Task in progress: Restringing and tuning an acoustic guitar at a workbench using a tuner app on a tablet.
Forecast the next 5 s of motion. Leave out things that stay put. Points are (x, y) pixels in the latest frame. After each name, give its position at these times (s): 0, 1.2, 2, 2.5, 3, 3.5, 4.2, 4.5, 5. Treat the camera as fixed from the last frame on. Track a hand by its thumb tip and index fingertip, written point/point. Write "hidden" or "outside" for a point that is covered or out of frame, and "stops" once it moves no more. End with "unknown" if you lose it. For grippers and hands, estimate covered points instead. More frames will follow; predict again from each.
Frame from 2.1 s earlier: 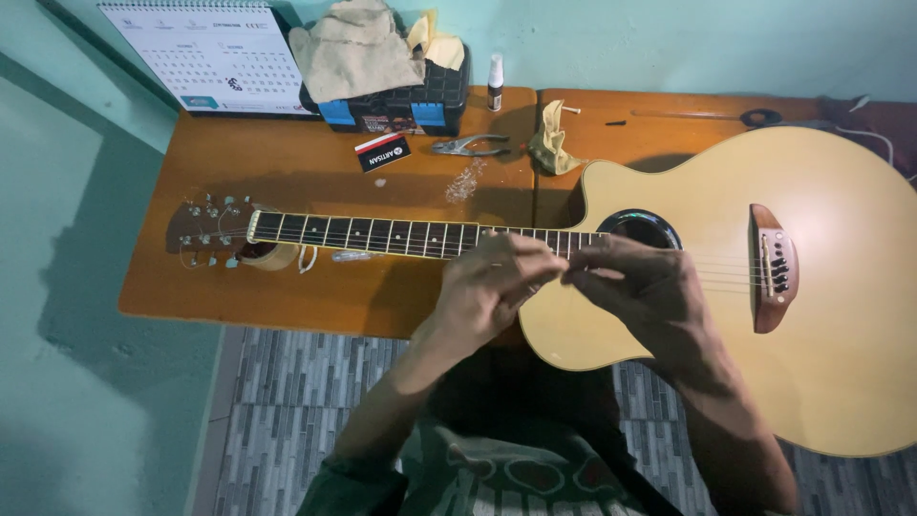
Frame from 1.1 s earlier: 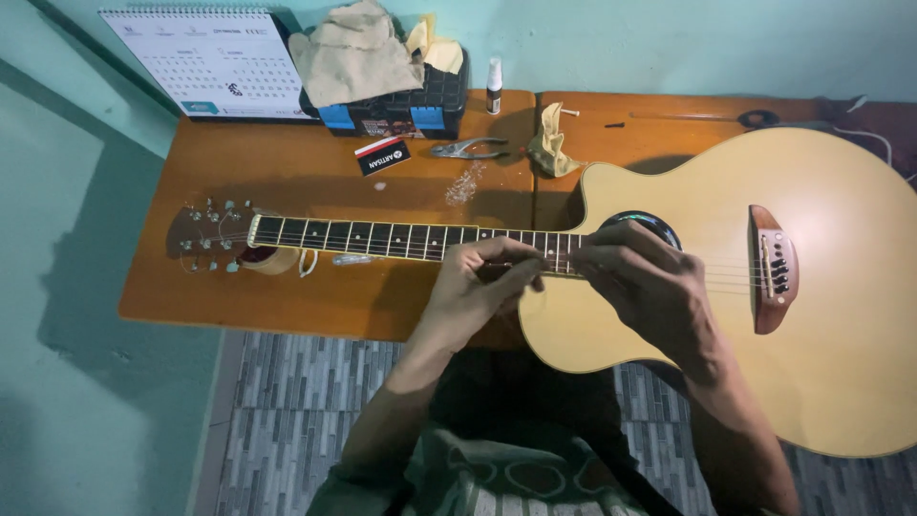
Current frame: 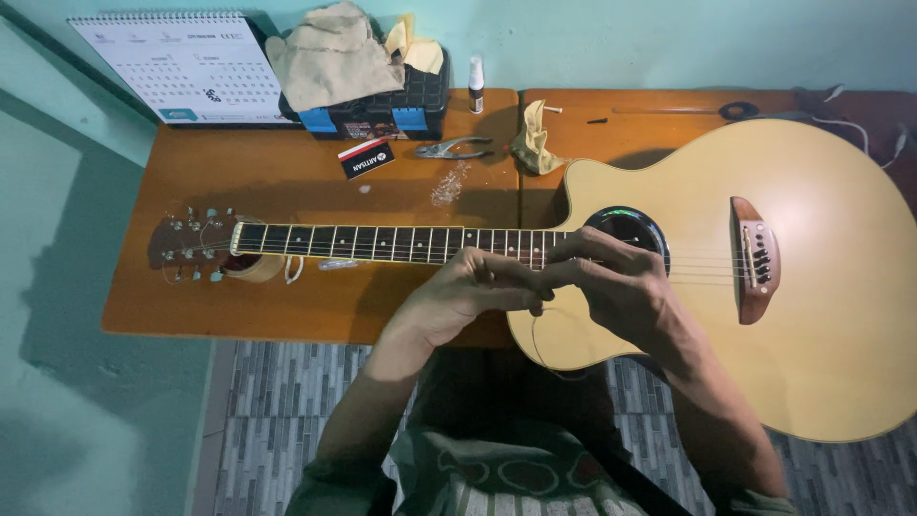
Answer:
thin metal guitar string: (552, 322) (562, 329) (558, 319) (554, 293) (549, 264) (549, 260) (547, 286) (546, 287) (541, 281)
left hand: (541, 295)/(551, 290) (547, 296)/(551, 284) (539, 298)/(560, 292) (525, 277)/(542, 287) (524, 262)/(532, 255) (532, 264)/(542, 256) (533, 280)/(541, 276) (540, 281)/(548, 278) (528, 263)/(546, 272)
right hand: (555, 268)/(534, 282) (563, 276)/(561, 290) (577, 281)/(569, 298) (588, 239)/(573, 241) (557, 275)/(541, 270) (556, 270)/(542, 254) (568, 305)/(548, 311) (564, 313)/(544, 311) (547, 294)/(531, 292)

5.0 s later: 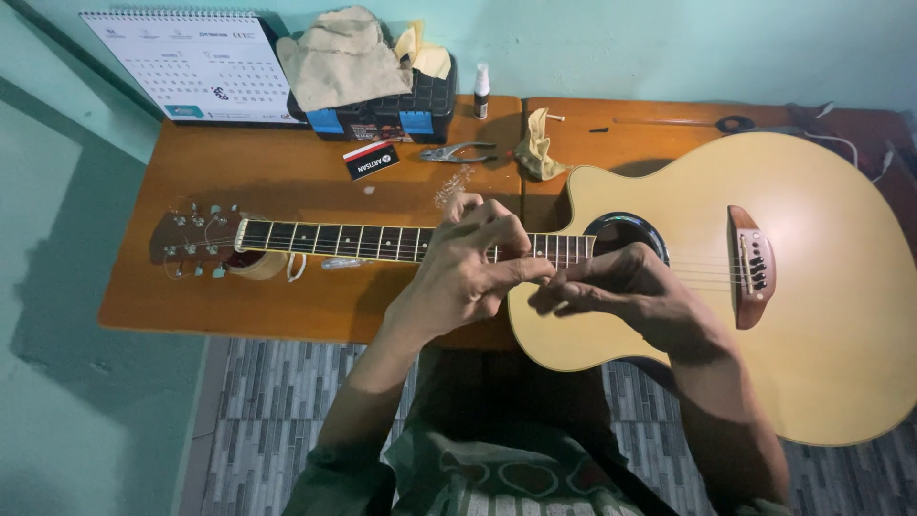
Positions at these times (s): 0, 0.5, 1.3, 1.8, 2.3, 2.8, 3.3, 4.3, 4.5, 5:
thin metal guitar string: (550, 280) (544, 257) (535, 226) (551, 225) (567, 220) (560, 226) (535, 227) (562, 233) (563, 232) (554, 224)
left hand: (538, 262)/(556, 270) (548, 254)/(544, 267) (496, 204)/(512, 190) (511, 223)/(527, 213) (512, 221)/(539, 214) (507, 221)/(534, 213) (505, 221)/(469, 194) (530, 242)/(535, 238) (527, 235)/(536, 231) (511, 233)/(519, 218)
right hand: (556, 293)/(539, 291) (558, 290)/(540, 286) (566, 262)/(547, 235) (586, 235)/(580, 229) (608, 221)/(593, 218) (605, 227)/(589, 223) (552, 253)/(557, 237) (604, 234)/(635, 219) (602, 235)/(596, 226) (593, 248)/(588, 236)

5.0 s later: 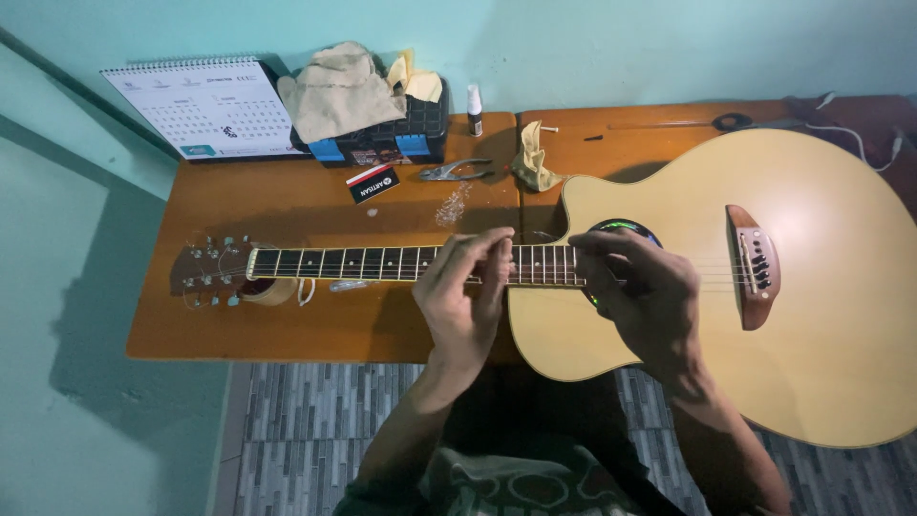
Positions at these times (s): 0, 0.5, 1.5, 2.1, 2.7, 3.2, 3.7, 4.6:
thin metal guitar string: (542, 238) (531, 232) (548, 252) (547, 305) (553, 298) (558, 298) (548, 291) (542, 270)
left hand: (501, 249)/(506, 234) (487, 240)/(504, 222) (527, 264)/(531, 249) (532, 281)/(545, 266) (544, 299)/(552, 263) (530, 270)/(538, 276) (518, 257)/(524, 257) (525, 270)/(534, 240)
right hand: (582, 259)/(575, 248) (709, 187)/(585, 187) (564, 263)/(565, 248) (573, 276)/(574, 231) (594, 262)/(595, 255) (605, 255)/(595, 262) (586, 272)/(582, 289) (541, 288)/(551, 283)

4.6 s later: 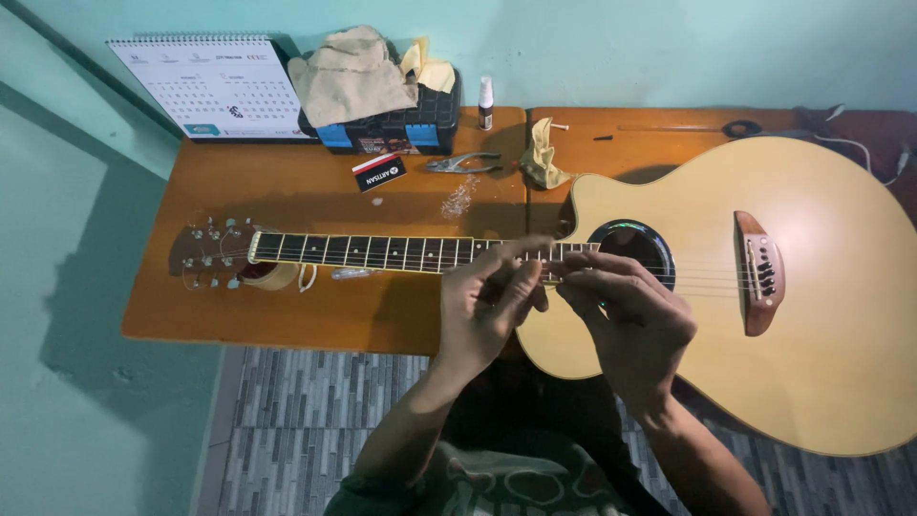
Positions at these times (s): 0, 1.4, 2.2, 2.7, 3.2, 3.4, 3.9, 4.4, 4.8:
thin metal guitar string: (553, 265) (559, 246) (557, 257) (568, 291) (565, 308) (570, 309) (581, 259) (572, 275) (568, 278)
left hand: (536, 265)/(546, 235) (521, 249)/(534, 244) (538, 253)/(551, 249) (554, 283)/(564, 291) (553, 287)/(561, 298) (531, 255)/(569, 276) (490, 245)/(551, 204) (437, 259)/(566, 232) (503, 263)/(546, 253)
right hand: (550, 284)/(562, 279) (601, 256)/(585, 217) (567, 278)/(556, 252) (592, 281)/(585, 268) (583, 294)/(569, 294) (584, 281)/(586, 308) (611, 256)/(598, 243) (599, 249)/(630, 209) (614, 279)/(611, 217)

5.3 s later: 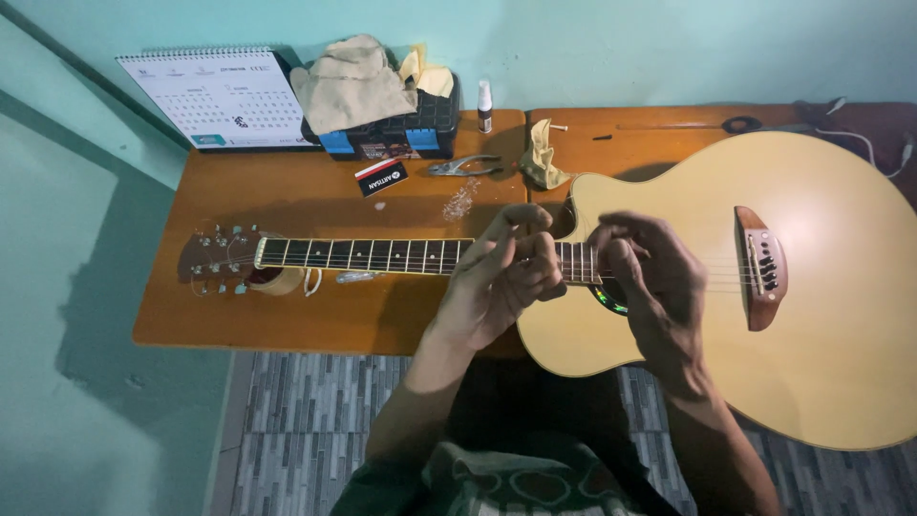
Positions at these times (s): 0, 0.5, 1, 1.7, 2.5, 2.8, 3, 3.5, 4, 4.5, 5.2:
thin metal guitar string: (576, 251) (579, 263) (584, 265) (577, 256) (582, 281) (582, 285) (588, 298) (564, 264) (583, 268) (580, 262) (569, 258)
left hand: (507, 234)/(543, 213) (514, 238)/(563, 223) (531, 249)/(572, 234) (523, 235)/(549, 217) (556, 265)/(566, 279) (558, 266)/(568, 283) (561, 260)/(570, 279) (564, 242)/(563, 265) (484, 222)/(577, 215) (475, 248)/(562, 200) (449, 249)/(555, 198)
right hand: (605, 246)/(594, 220) (615, 222)/(622, 159) (643, 219)/(603, 186) (630, 256)/(594, 250) (603, 241)/(608, 195) (605, 259)/(598, 255) (660, 222)/(676, 282) (572, 262)/(569, 245) (606, 260)/(606, 272) (603, 258)/(610, 246) (640, 279)/(610, 170)

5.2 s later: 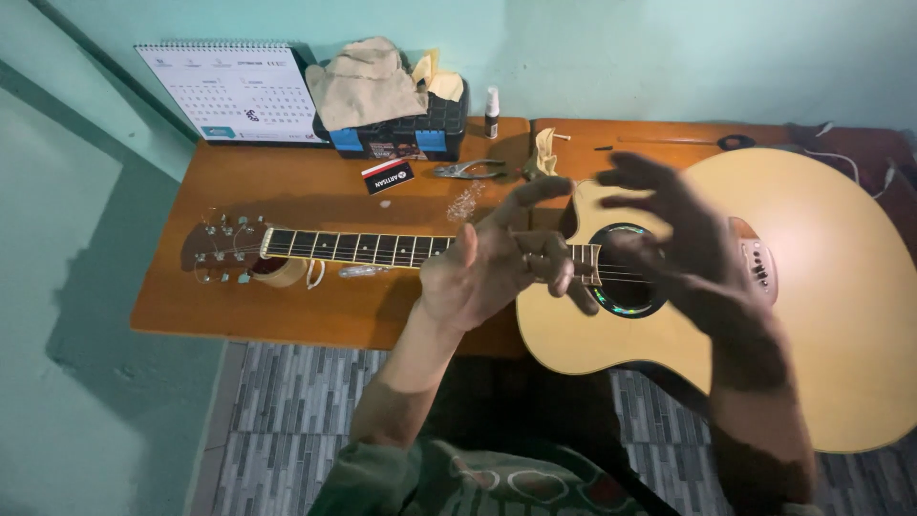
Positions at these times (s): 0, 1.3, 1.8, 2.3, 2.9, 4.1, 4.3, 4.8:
thin metal guitar string: (580, 244) hidden hidden hidden (586, 181) (588, 185) (589, 187) (591, 196)
left hand: (468, 230)/(567, 189) (358, 55)/(445, 92) (505, 173)/(522, 111) (640, 172)/(664, 126) (573, 178)/(581, 169) (571, 184)/(570, 169) (574, 185)/(566, 148) (579, 192)/(571, 156)
right hand: (648, 263)/(620, 166) (694, 180)/(631, 245) (739, 143)/(747, 153) (707, 120)/(695, 125) (599, 170)/(604, 163) (601, 185)/(609, 181) (603, 184)/(611, 180) (600, 193)/(602, 188)

